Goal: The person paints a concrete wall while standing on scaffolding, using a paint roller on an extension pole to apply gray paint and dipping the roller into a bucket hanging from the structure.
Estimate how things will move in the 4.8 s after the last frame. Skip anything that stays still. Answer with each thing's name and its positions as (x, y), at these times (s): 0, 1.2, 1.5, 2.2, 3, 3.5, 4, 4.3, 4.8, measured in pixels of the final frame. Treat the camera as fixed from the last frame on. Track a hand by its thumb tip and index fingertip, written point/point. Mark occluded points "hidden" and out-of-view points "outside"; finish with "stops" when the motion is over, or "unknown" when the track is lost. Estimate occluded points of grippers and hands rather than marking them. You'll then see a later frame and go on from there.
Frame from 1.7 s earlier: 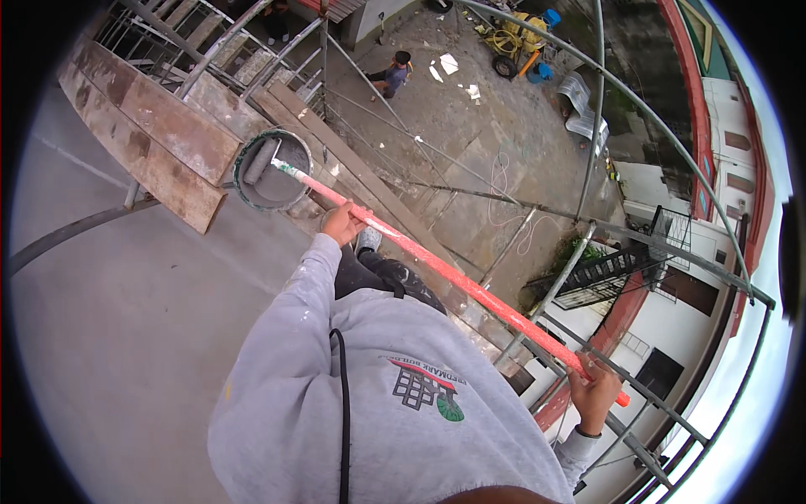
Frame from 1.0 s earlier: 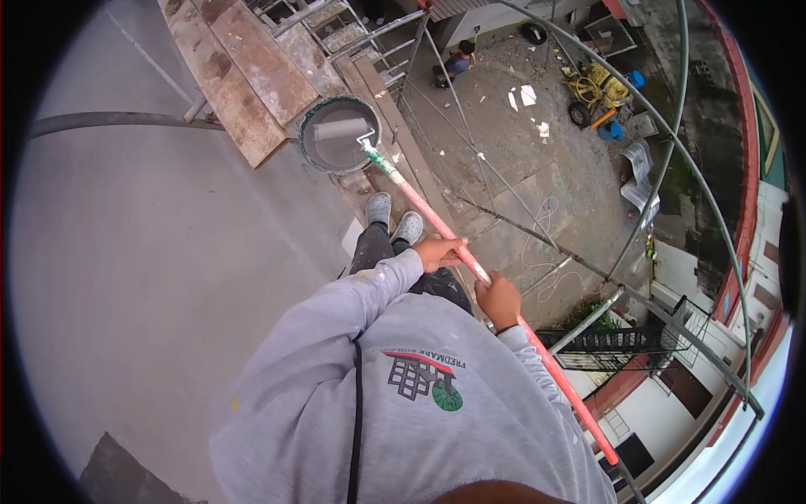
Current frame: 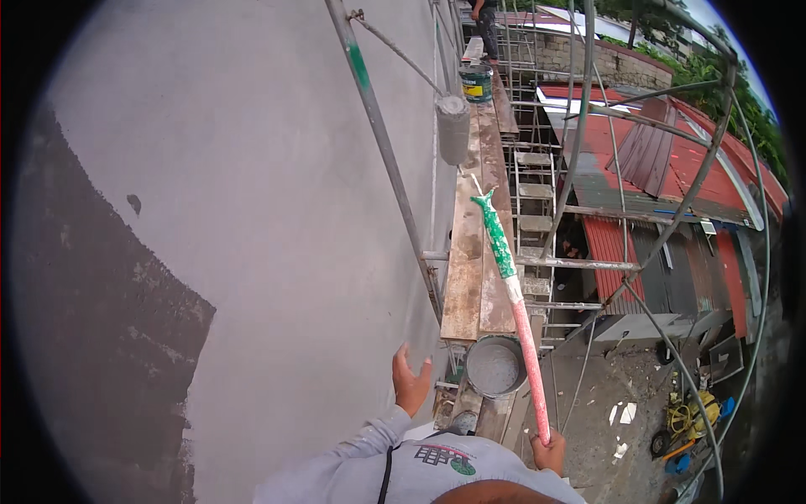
paint roller on red extension pole: (524, 334) (311, 227) (288, 180) outside hidden hidden hidden hidden hidden
left hand: (430, 367)/(410, 350) (264, 467)/(238, 503) (260, 467)/outside (263, 463)/(237, 503) stops
right hand: (535, 439)/(538, 446) (422, 335)/(419, 300) (398, 295)/(389, 252) (256, 29)/outside unknown

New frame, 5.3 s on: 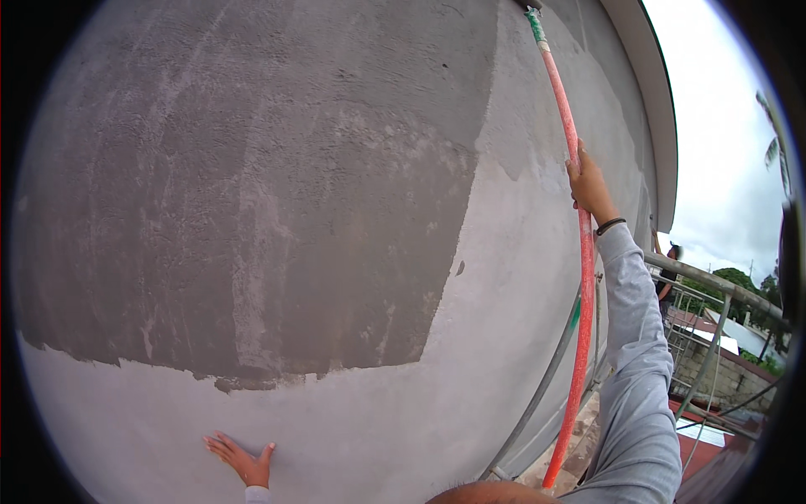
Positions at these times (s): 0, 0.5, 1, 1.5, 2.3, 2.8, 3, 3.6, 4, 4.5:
paint roller on red extension pole: (574, 151) (574, 270) (543, 363) (573, 298) (589, 176) (566, 301) (543, 349) (579, 317) (544, 345) (536, 348)
right hand: (570, 163)/(581, 141) (570, 316)/(589, 282) (535, 446)/(555, 419) (572, 380)/(591, 346) (588, 191)/(597, 162) (559, 359)/(582, 323) (538, 430)/(562, 398) (574, 403)/(587, 372) (532, 473)/(528, 481) (524, 488)/(523, 491)

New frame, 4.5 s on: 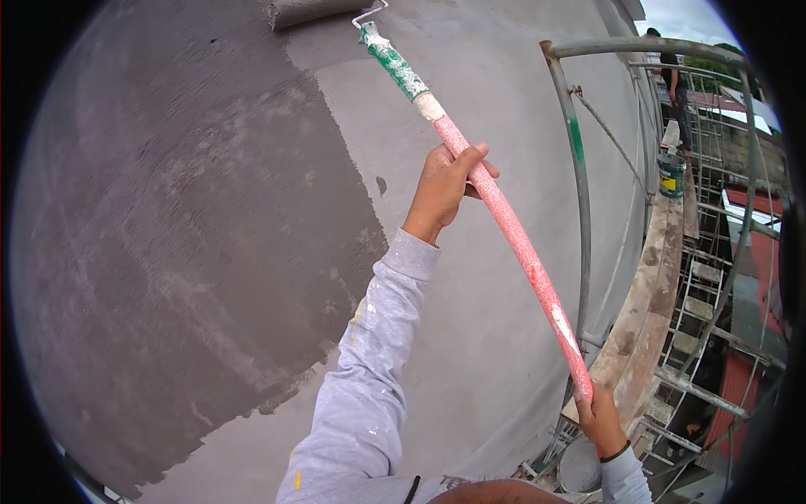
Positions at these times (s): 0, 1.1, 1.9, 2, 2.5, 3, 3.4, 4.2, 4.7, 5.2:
paint roller on red extension pole: (513, 231) (471, 66) (483, 132) (504, 191) (550, 301) (578, 402) (579, 420) (576, 405) (571, 390) (556, 267)
left hand: (481, 145)/(481, 157) (453, 130)/(414, 112) (439, 127)/(418, 130) (457, 122)/(438, 131) (530, 231)/(527, 241) (569, 373)/(568, 375) (571, 391)/(572, 392) (565, 373)/(565, 375) (567, 361)/(563, 363) (519, 178)/(519, 187)
right hand: (578, 394)/(581, 394) (513, 141)/(535, 171) (518, 213)/(536, 234) (544, 289)/(559, 300) (604, 432)/(610, 433) (635, 494)/(641, 499) (636, 503)/outside (629, 497)/(633, 500) (629, 493)/(633, 496) (620, 429)/(624, 434)

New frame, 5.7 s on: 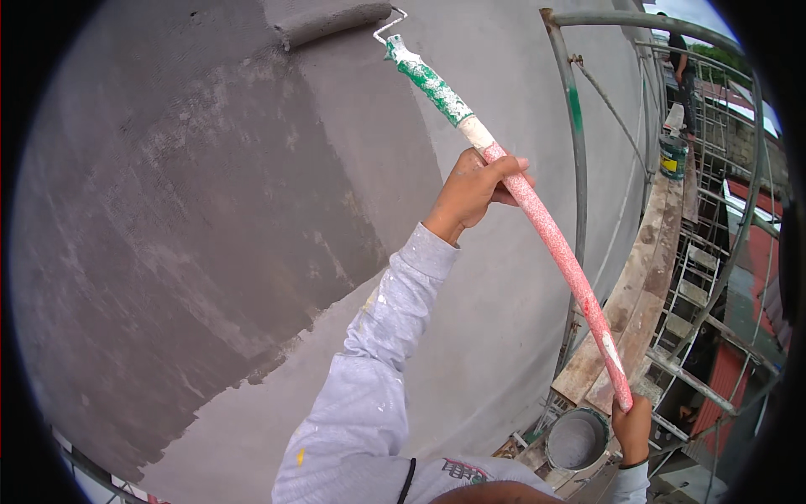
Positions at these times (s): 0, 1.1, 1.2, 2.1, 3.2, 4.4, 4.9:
paint roller on red extension pole: (548, 233) (561, 403) (562, 389) (553, 431) (578, 471) outside outside
left hand: (520, 159)/(519, 165) (553, 377)/(551, 376) (550, 359)/(548, 356) (543, 407)/(541, 408) (617, 449)/(609, 449) (552, 498)/(547, 502) (562, 482)/(558, 487)
right hand: (618, 402)/(622, 407) (618, 490)/(620, 493) (615, 481)/(618, 483) outside outside outside outside

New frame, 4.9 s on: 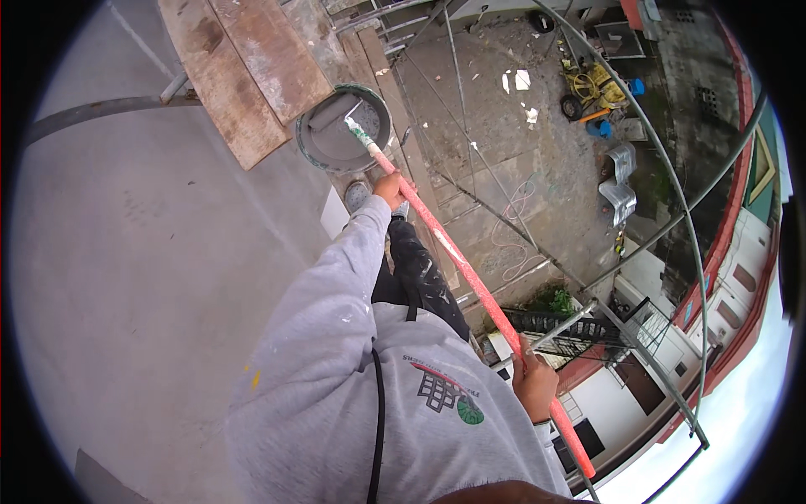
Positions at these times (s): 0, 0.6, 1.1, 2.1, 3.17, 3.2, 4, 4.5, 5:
paint roller on red extension pole: (447, 246) (442, 246) (437, 244) (435, 242) (430, 218) (430, 216) (459, 236) (486, 257) (497, 273)
left hand: (396, 168)/(401, 174) (399, 178)/(403, 182) (400, 181)/(405, 185) (401, 185)/(405, 189) (404, 177)/(407, 182) (406, 178)/(408, 183) (408, 220)/(402, 225) (306, 264)/(305, 267) (299, 253)/(299, 255)
right hand: (518, 360)/(526, 337) (510, 366)/(516, 347) (506, 364)/(513, 348) (503, 361)/(512, 348) (494, 309)/(498, 306) (490, 304)/(495, 300) (481, 279)/(494, 267) (506, 293)/(515, 291) (519, 326)/(524, 327)

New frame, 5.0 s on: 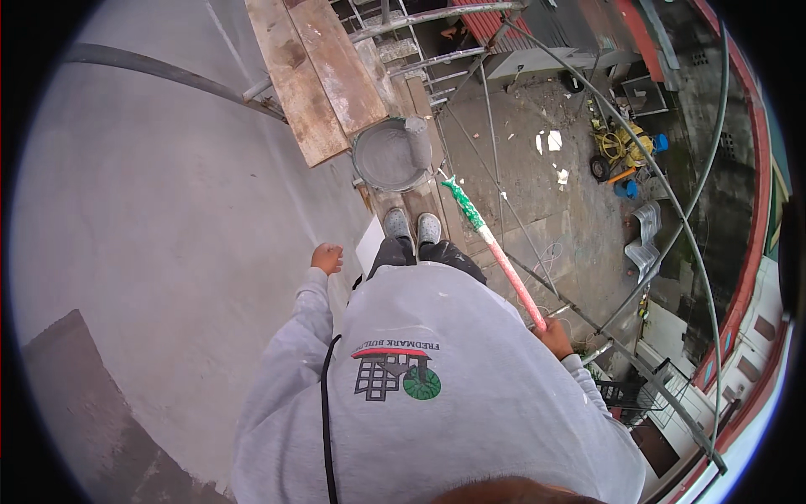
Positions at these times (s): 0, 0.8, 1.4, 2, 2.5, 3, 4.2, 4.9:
paint roller on red extension pole: (514, 280) (324, 83) (120, 138) hidden hidden hidden (272, 75) (255, 63)
left hand: (341, 246)/(339, 250) (241, 327)/(211, 343) unknown
right hand: (532, 331)/(537, 333) (405, 172)/(404, 153) (222, 146)/(198, 120) unknown

